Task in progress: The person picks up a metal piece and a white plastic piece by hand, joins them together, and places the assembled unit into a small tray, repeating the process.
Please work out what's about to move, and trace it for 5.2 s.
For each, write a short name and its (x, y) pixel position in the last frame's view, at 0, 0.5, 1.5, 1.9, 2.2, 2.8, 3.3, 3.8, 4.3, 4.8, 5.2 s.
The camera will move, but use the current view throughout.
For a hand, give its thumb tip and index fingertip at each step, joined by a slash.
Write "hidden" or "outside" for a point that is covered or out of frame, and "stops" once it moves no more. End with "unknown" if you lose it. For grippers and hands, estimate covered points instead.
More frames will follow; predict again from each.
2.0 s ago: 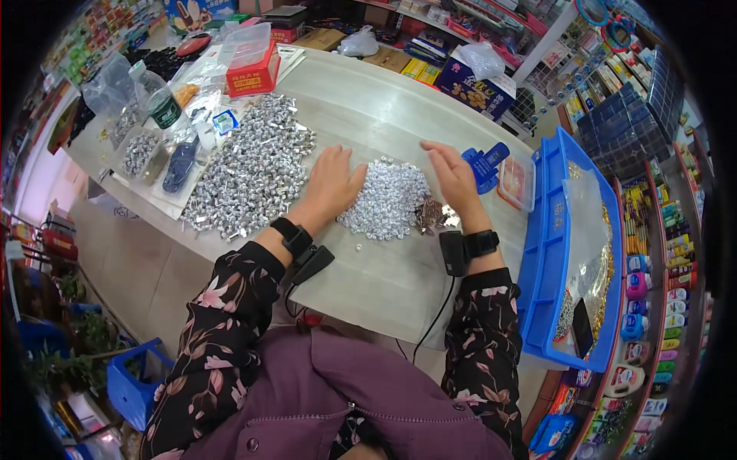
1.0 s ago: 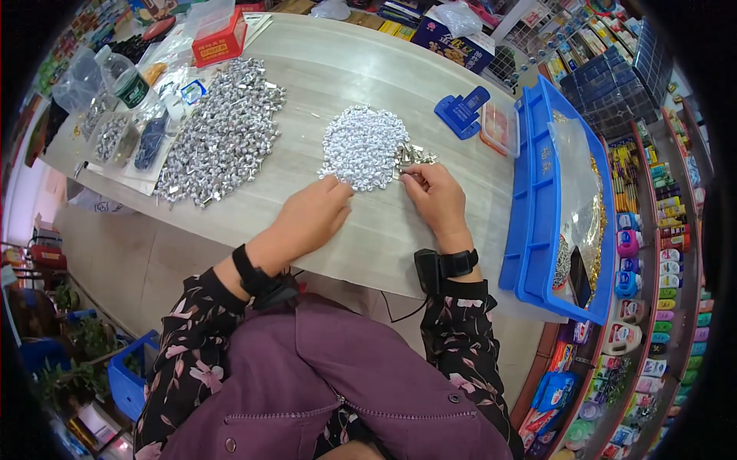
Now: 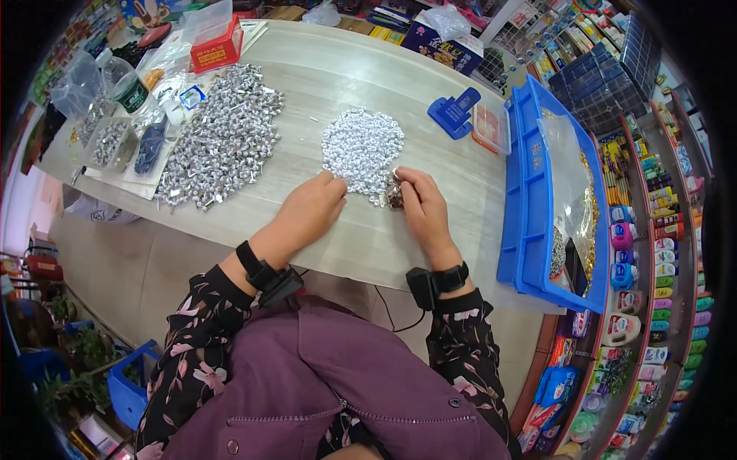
small white plastic piece: hidden hidden (345, 202) (350, 209) (354, 207) (349, 211) (350, 220) hidden hidden hidden hidden
small metal piece: hidden hidden hidden hidden (399, 192) (353, 216) (353, 222) hidden hidden hidden hidden
small white plastic piece: hidden hidden hidden hidden hidden hidden hidden hidden hidden (361, 194) (342, 195)
left hand: (342, 203)/(339, 195) (341, 214)/(337, 209) (339, 200)/(346, 198) (343, 204)/(350, 204) (349, 205)/(354, 205) (344, 205)/(348, 208) (347, 213)/(350, 215) (356, 227)/(352, 224) (369, 204)/(372, 197) (356, 201)/(358, 197) (338, 191)/(342, 189)
right hand: (405, 186)/(400, 174) (408, 225)/(413, 215) (394, 216)/(399, 211) (368, 217)/(368, 211) (398, 204)/(399, 199) (358, 227)/(358, 222) (357, 233)/(358, 226) (355, 236)/(358, 227) (388, 213)/(390, 202) (381, 208)/(383, 198) (379, 206)/(383, 202)

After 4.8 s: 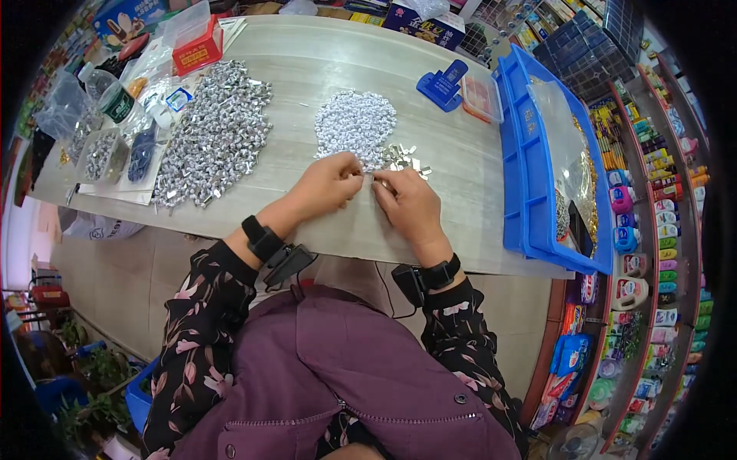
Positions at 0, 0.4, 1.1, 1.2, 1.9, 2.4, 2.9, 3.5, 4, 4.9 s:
small white plastic piece: (360, 174) (342, 176) (350, 178) (349, 179) (350, 183) (353, 182) (357, 184) (357, 183) hidden hidden
left hand: (356, 181)/(358, 177) (337, 172)/(341, 170) (343, 177)/(350, 174) (342, 177)/(349, 173) (344, 180)/(351, 176) (347, 176)/(350, 173) (352, 178)/(354, 178) (355, 182)/(356, 182) (358, 188)/(350, 180) (351, 187)/(347, 181)
right hand: (381, 185)/(383, 176) (379, 184)/(383, 179) (368, 187)/(368, 180) (368, 190)/(368, 182) (362, 194)/(358, 188) (361, 192)/(363, 185) (365, 197)/(367, 193) (361, 194)/(362, 188) (358, 198)/(359, 190) (351, 194)/(353, 188)

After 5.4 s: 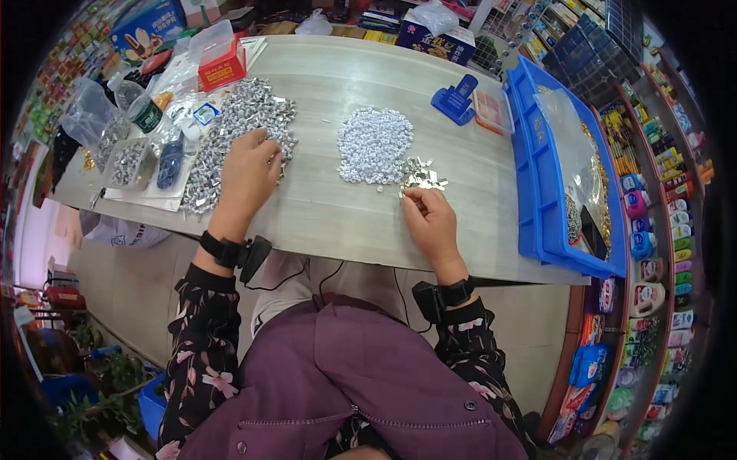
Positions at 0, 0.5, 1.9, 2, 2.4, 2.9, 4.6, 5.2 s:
left hand: (282, 157)/(281, 149) (381, 192)/(380, 190) (373, 202)/(375, 200) (377, 205)/(377, 203) (382, 213)/(378, 210) (312, 171)/(309, 163) (357, 195)/(364, 196) (359, 195)/(363, 196)
right hand: (407, 201)/(408, 194) (402, 206)/(407, 203) (387, 215)/(386, 209) (384, 214)/(384, 208) (383, 217)/(384, 213) (415, 204)/(419, 188) (392, 204)/(387, 189) (377, 204)/(379, 191)

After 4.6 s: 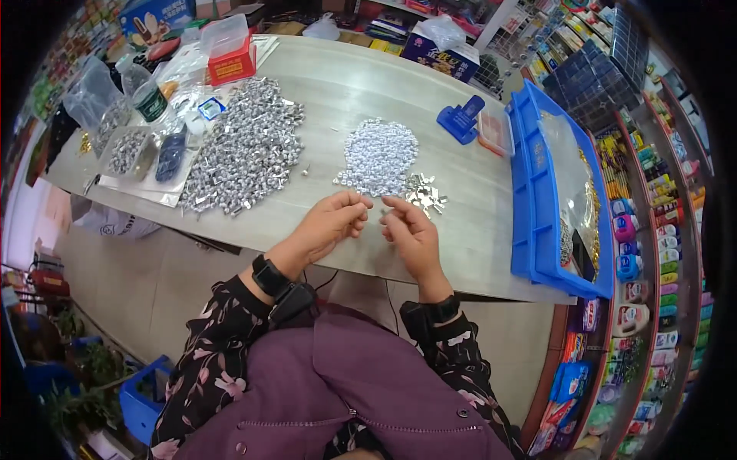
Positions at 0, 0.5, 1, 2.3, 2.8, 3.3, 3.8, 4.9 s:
left hand: (359, 206)/(366, 208) (362, 207)/(366, 207) (364, 207)/(368, 207) (377, 222)/(371, 215) (324, 182)/(318, 179) (239, 173)/(240, 169) (242, 170)/(243, 166) (338, 227)/(339, 224)
right hand: (394, 218)/(389, 203) (380, 217)/(382, 204) (379, 221)/(379, 212) (380, 228)/(380, 218) (371, 229)/(372, 215) (370, 230)/(370, 222) (370, 230)/(369, 222) (574, 246)/(584, 234)

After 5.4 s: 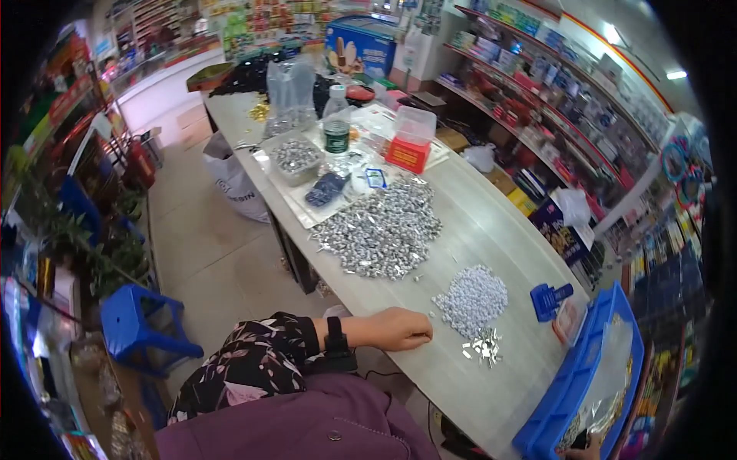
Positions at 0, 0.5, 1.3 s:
black smartphone: (580, 442) (568, 431) (512, 381)
left hand: (423, 340)/(423, 337) (429, 340)/(429, 337) (506, 318)/(508, 356)
right hand: (567, 452)/(587, 431) (581, 441)/(595, 430) (499, 395)/(539, 342)

